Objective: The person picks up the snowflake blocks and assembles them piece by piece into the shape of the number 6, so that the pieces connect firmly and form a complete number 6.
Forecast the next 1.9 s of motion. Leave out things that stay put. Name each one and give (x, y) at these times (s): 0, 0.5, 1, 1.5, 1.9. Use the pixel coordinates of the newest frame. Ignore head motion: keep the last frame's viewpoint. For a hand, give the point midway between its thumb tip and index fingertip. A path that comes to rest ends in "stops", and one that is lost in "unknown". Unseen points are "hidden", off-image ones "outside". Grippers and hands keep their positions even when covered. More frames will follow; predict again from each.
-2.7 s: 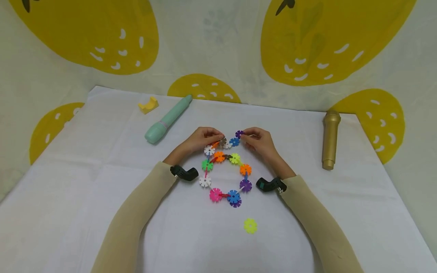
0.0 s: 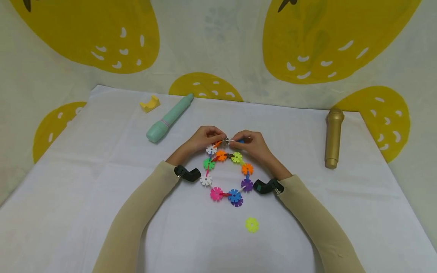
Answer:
right hand: (236, 143) (235, 142) (246, 135) (245, 137) (248, 138)

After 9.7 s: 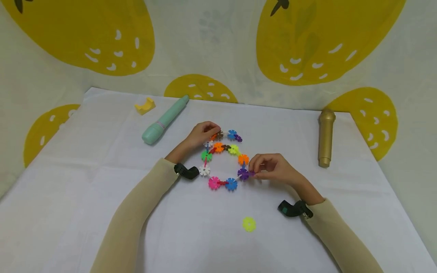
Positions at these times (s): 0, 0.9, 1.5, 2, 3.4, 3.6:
purple snowflake block: (251, 174) (249, 143) (247, 141) (243, 142) stops
left hand: (223, 129) (227, 132) (230, 134) stops
right hand: (260, 177) (255, 140) (255, 137) (250, 138) stops

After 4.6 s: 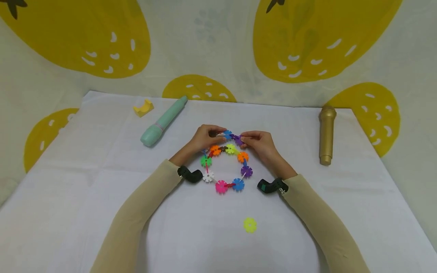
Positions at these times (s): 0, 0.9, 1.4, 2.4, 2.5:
right hand: (246, 136) (255, 141) (257, 166) (254, 222) (253, 222)

